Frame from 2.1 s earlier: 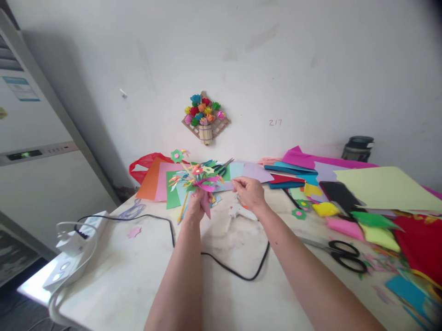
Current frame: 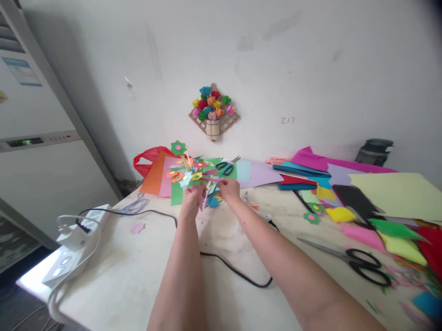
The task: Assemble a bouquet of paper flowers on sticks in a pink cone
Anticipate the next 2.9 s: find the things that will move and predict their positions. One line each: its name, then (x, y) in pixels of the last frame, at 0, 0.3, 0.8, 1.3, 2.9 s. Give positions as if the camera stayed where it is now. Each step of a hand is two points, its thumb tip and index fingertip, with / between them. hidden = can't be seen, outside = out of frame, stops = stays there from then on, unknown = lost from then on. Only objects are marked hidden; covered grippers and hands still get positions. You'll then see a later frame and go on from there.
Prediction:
paper flower bouquet in pink cone: (193, 177) (201, 175) (218, 177) (225, 180) (222, 182)
pink paper flower on blue stick: (224, 188) (237, 172) (281, 157) (280, 149) (247, 157)
left hand: (205, 183)/(203, 189) (213, 187)/(212, 192) (226, 192)/(226, 198) (238, 194)/(233, 199) (231, 196)/(226, 196)
right hand: (219, 183)/(216, 186) (232, 175)/(232, 177) (273, 158)/(275, 161) (269, 154)/(271, 159) (239, 171)/(239, 175)

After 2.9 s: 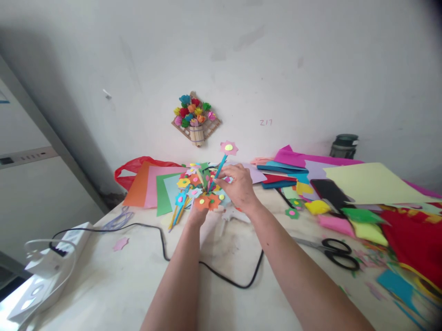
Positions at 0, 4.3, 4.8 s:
pink paper flower on blue stick: (222, 163) (219, 173) (219, 176)
right hand: (215, 177)/(216, 181) (216, 186)/(215, 190) (217, 187)/(216, 190)

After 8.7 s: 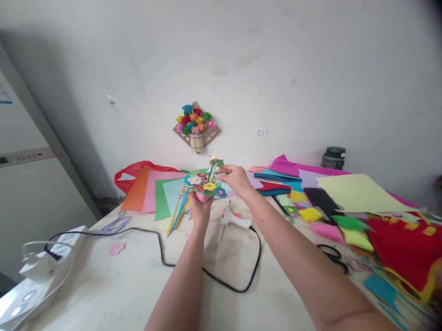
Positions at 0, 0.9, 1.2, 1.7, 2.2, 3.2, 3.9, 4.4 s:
paper flower bouquet in pink cone: (205, 186) (207, 185) (208, 185) (209, 185) (213, 187) (213, 191) stops
left hand: (213, 195)/(199, 193) (213, 196)/(203, 193) (215, 196)/(205, 192) (216, 197)/(207, 192) (221, 201)/(212, 193) (218, 203)/(218, 205) stops
right hand: (215, 176)/(216, 171) (216, 175)/(220, 175) (221, 172)/(221, 174) (220, 170)/(219, 173) (238, 153)/(235, 158) (227, 168)/(224, 171) (224, 173)/(223, 176) (222, 180)/(225, 183)

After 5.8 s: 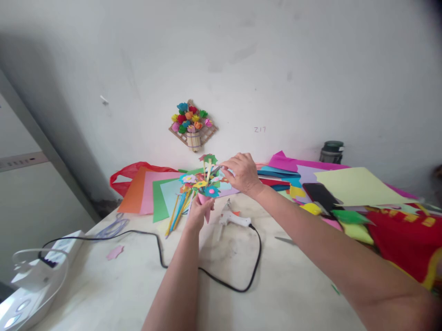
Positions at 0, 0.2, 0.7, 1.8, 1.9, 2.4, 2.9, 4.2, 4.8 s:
left hand: (214, 199)/(210, 198) (214, 199)/(210, 199) (216, 201)/(213, 202) (219, 200)/(213, 198) (219, 200)/(213, 199) (219, 200)/(214, 200) (217, 202)/(218, 206) (210, 204)/(215, 205) (211, 206)/(214, 203)
right hand: (222, 170)/(220, 166) (221, 170)/(216, 169) (216, 174)/(215, 176) (213, 173)/(216, 175) (214, 173)/(217, 176) (216, 173)/(217, 178) (217, 179)/(215, 181) (216, 180)/(209, 178) (221, 169)/(216, 171)

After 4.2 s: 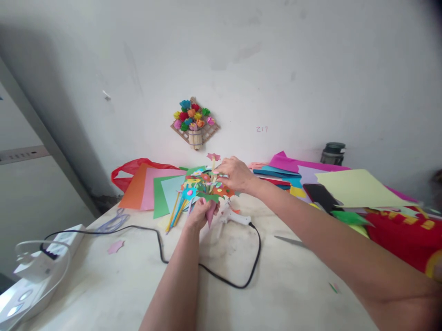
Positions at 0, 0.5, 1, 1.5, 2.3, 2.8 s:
right hand: (217, 177)/(211, 175) (223, 167)/(218, 168) (213, 174)/(212, 172) unknown

